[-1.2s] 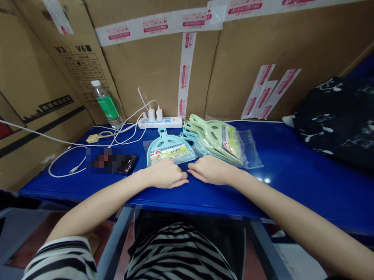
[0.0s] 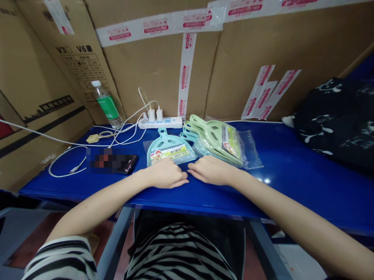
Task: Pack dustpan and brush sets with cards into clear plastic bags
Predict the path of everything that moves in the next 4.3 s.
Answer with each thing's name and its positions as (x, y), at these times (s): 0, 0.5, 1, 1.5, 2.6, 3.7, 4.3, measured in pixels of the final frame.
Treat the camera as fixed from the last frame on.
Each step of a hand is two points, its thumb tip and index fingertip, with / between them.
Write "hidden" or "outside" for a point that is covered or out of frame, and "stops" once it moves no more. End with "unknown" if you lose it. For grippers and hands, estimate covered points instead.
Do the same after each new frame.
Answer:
green dustpan and brush set: (219, 137) (219, 137) (219, 137) (219, 137) (230, 134) (245, 127) (247, 128)
clear plastic bag: (229, 141) (229, 141) (229, 141) (229, 141) (239, 139) (252, 131) (255, 132)
yellow printed card: (230, 139) (230, 139) (230, 139) (230, 139) (242, 139) hidden hidden
stack of bagged dustpan sets: (213, 145) (213, 145) (213, 145) (213, 145) (224, 140) (238, 135) (238, 135)
left hand: (187, 182)/(175, 180) (186, 181)/(175, 180) (187, 181)/(175, 180) (187, 181)/(175, 180) (170, 159)/(174, 157) (165, 157)/(165, 154) (160, 157)/(153, 152)
right hand: (189, 171)/(193, 174) (189, 172)/(194, 174) (189, 171)/(193, 174) (189, 171)/(194, 174) (208, 149)/(198, 140) (215, 144)/(205, 134) (201, 152)/(194, 148)

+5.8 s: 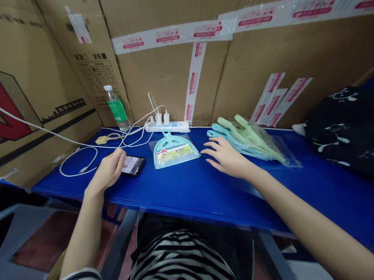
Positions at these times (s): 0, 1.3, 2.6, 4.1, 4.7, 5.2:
light blue hand brush: (172, 145) (173, 144) (174, 145) (173, 146) (175, 148) (174, 154)
clear plastic bag: (174, 153) (176, 153) (179, 159) (177, 160) (178, 160) (180, 163)
yellow printed card: (174, 153) (177, 153) (180, 154) (176, 156) (180, 159) hidden
left hand: (125, 155)/(123, 162) (164, 160)/(165, 154) (170, 162)/(174, 163) (154, 149)/(158, 151) (162, 144)/(170, 141) (159, 146)/(166, 147)
right hand: (207, 158)/(199, 156) (200, 155)/(189, 152) (202, 161)/(192, 162) (187, 166)/(180, 156) (192, 162)/(182, 159) (200, 155)/(196, 158)

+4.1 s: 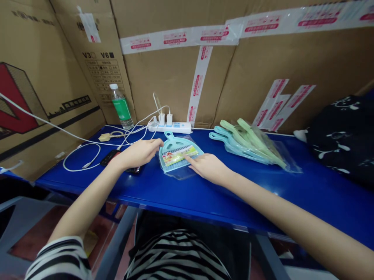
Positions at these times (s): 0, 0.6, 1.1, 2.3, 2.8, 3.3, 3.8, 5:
light blue dustpan: (178, 152) (179, 152) (178, 156) (187, 172) (186, 172) (191, 157) (198, 148) (199, 156)
light blue hand brush: (175, 146) (176, 148) (176, 154) (183, 170) (183, 168) (188, 155) (195, 147) (196, 155)
clear plastic bag: (178, 159) (179, 159) (181, 162) (189, 177) (189, 175) (192, 163) (199, 153) (105, 121)
yellow printed card: (178, 156) (183, 159) hidden (187, 131) (187, 138) stops
left hand: (157, 148)/(160, 150) (165, 144)/(173, 141) (161, 146)/(168, 147) (165, 157)/(181, 160) (164, 156)/(182, 149) (166, 149)/(182, 142) (179, 160)/(192, 152) (85, 137)/(93, 135)
right hand: (188, 166)/(182, 156) (193, 162)/(183, 159) (202, 156)/(198, 159) (186, 137)/(181, 134) (202, 153)/(202, 157) (203, 150)/(206, 153) (208, 144)/(205, 145) (209, 153)/(206, 151)

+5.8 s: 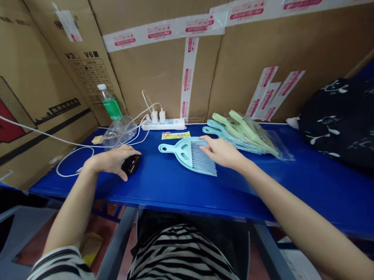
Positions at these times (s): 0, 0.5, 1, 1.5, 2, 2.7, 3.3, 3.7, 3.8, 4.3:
light blue dustpan: (193, 155) (194, 155) (193, 155) (193, 155) (196, 159) (201, 163) stops
light blue hand brush: (191, 153) (191, 153) (190, 153) (189, 154) (190, 157) (196, 160) stops
left hand: (125, 177)/(140, 156) (118, 173)/(141, 157) (127, 173)/(148, 154) (162, 158)/(166, 147) (169, 156)/(170, 150) (172, 159)/(173, 152) (176, 163)/(176, 154) (176, 163)/(176, 155) (176, 163)/(175, 156) (174, 166)/(173, 161)
right hand: (202, 147)/(198, 140) (199, 149)/(195, 142) (191, 155)/(184, 152) (185, 159)/(182, 151) (181, 158)/(184, 155) (183, 159)/(189, 162) (183, 164)/(190, 161) (183, 164)/(191, 162) stops

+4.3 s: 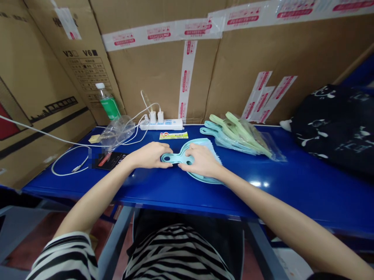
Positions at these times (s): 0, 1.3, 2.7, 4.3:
light blue dustpan: (200, 161) (197, 157) (183, 130) (197, 128)
light blue hand brush: (194, 159) (189, 155) (195, 147) (204, 155)
green dustpan and brush set: (248, 132) (248, 132) (248, 132) (240, 128)
clear plastic bag: (256, 136) (256, 136) (256, 136) (246, 128)
left hand: (171, 166)/(171, 161) (172, 164)/(172, 162) (163, 128)/(165, 125) (175, 152)/(178, 150)
right hand: (179, 165)/(186, 164) (179, 161)/(184, 162) (195, 154)/(199, 157) (233, 127)/(230, 131)

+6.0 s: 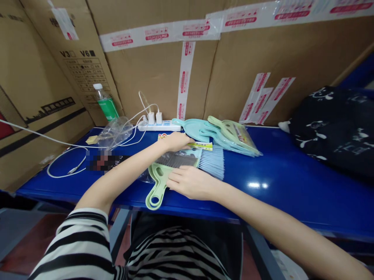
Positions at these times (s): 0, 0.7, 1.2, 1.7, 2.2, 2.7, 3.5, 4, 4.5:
green dustpan and brush set: (169, 168) (169, 168) (172, 169) (171, 167) (173, 167) (185, 152) (191, 144) (189, 150) (189, 151)
clear plastic bag: (172, 163) (168, 163) (173, 173) (171, 172) (173, 173) (185, 160) (101, 126) (115, 134) (114, 138)
yellow printed card: (199, 145) (169, 140) (161, 139) stops
left hand: (188, 147)/(191, 145) (160, 142)/(160, 145) (168, 205)/(173, 185) (157, 187)/(170, 182) (156, 192)/(167, 186) (166, 164)/(165, 167) (79, 110)/(90, 111) (106, 138)/(109, 144) (124, 148)/(131, 141)
right hand: (170, 185)/(170, 187) (169, 193)/(173, 182) (191, 155)/(185, 160) (190, 157)/(185, 159) (185, 156)/(182, 156) (193, 147)/(196, 148) (201, 140)/(202, 140) (198, 147)/(200, 146) (198, 149)/(201, 147)

